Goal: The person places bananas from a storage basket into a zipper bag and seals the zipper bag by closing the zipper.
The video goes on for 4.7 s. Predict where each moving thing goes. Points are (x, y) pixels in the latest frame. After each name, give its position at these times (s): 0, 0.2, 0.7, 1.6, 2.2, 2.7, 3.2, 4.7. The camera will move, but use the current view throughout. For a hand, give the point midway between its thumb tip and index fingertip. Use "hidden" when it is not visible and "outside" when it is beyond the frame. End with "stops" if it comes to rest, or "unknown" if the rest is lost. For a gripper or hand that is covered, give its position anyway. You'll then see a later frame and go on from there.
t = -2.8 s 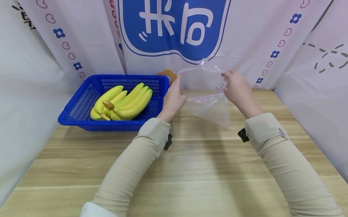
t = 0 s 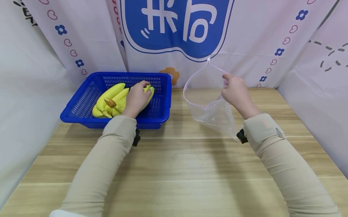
banana bunch with brown stem: (129, 101) (129, 101) (129, 101) (139, 102) (138, 101) (135, 99) (139, 100) (145, 78)
left hand: (146, 86) (135, 88) (119, 92) (122, 100) (121, 106) (122, 112) (126, 113) (128, 83)

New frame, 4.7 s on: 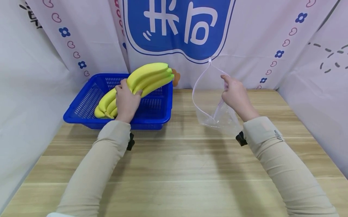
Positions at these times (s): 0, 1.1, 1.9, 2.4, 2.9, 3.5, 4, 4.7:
banana bunch with brown stem: (148, 79) (177, 75) (185, 82) (189, 84) (189, 87) (193, 88) (193, 89) (197, 90)
left hand: (130, 85) (157, 77) (164, 79) (168, 80) (172, 82) (174, 82) (175, 81) (178, 84)
right hand: (219, 83) (216, 85) (214, 86) (214, 85) (210, 82) (208, 81) (208, 83) (207, 84)

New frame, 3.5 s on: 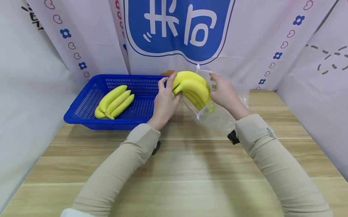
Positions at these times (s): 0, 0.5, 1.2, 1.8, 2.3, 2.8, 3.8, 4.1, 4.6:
clear plastic zipper bag: (214, 108) (215, 108) (215, 109) (217, 109) (216, 109) (211, 110) (209, 111) (208, 111) (202, 111)
banana bunch with brown stem: (192, 89) (193, 90) (196, 91) (199, 93) (202, 92) (200, 92) (201, 96) (202, 99) (198, 103)
left hand: (174, 82) (175, 82) (178, 84) (185, 90) (192, 90) (190, 88) (195, 93) (198, 96) (196, 91)
right hand: (208, 82) (207, 84) (206, 85) (209, 83) (209, 81) (206, 84) (201, 85) (203, 84) (199, 84)

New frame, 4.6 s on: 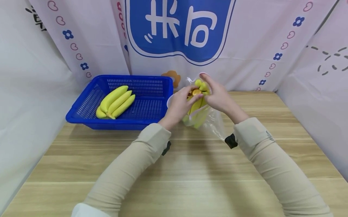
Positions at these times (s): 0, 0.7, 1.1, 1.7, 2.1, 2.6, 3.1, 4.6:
clear plastic zipper bag: (202, 111) (200, 110) (202, 105) (203, 102) (207, 103) stops
banana bunch with brown stem: (198, 104) (195, 104) (194, 100) (203, 103) (207, 106) stops
left hand: (196, 91) (191, 85) (184, 78) (145, 84) (122, 93) (103, 101) (103, 107) (101, 98)
right hand: (199, 85) (198, 83) (201, 76) (212, 74) (215, 76) (214, 78) (213, 80) (211, 80)

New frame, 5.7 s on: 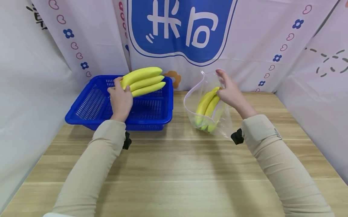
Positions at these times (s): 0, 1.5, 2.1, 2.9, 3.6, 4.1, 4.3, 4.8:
clear plastic zipper bag: (208, 104) (209, 106) (209, 109) (209, 110) (210, 111) stops
banana bunch with brown stem: (208, 108) (208, 109) (210, 111) (211, 115) (212, 118) (215, 118) hidden hidden
banana bunch with yellow stem: (141, 81) (184, 76) (191, 77) (193, 82) (200, 91) (204, 98) (205, 101) (208, 103)
left hand: (121, 81) (160, 73) (170, 73) (178, 78) (188, 81) (193, 86) (194, 88) (198, 92)
right hand: (213, 81) (215, 81) (216, 81) (214, 81) (212, 81) (209, 78) (208, 75) (209, 72)

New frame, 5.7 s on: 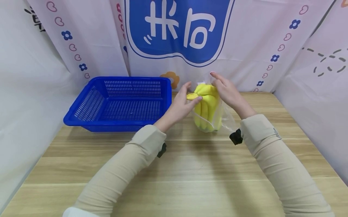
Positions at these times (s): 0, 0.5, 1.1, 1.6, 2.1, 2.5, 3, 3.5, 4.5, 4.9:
clear plastic zipper bag: (211, 110) (213, 109) (213, 108) (214, 110) (215, 108) (213, 103) (210, 98) (203, 102) (201, 107) (203, 103)
banana bunch with brown stem: hidden (220, 116) (220, 117) hidden hidden hidden (212, 117) (200, 117) (195, 121) (194, 119)
banana bunch with yellow stem: (206, 105) (204, 102) (206, 102) (213, 104) (214, 104) (211, 99) (211, 94) (205, 97) (203, 109) (204, 105)
left hand: (191, 89) (180, 94) (187, 93) (199, 95) (197, 95) (193, 99) (185, 100) (177, 83) (180, 83) (176, 76)
right hand: (208, 75) (212, 72) (210, 77) (210, 75) (208, 76) (212, 67) (222, 61) (226, 69) (215, 81) (226, 75)

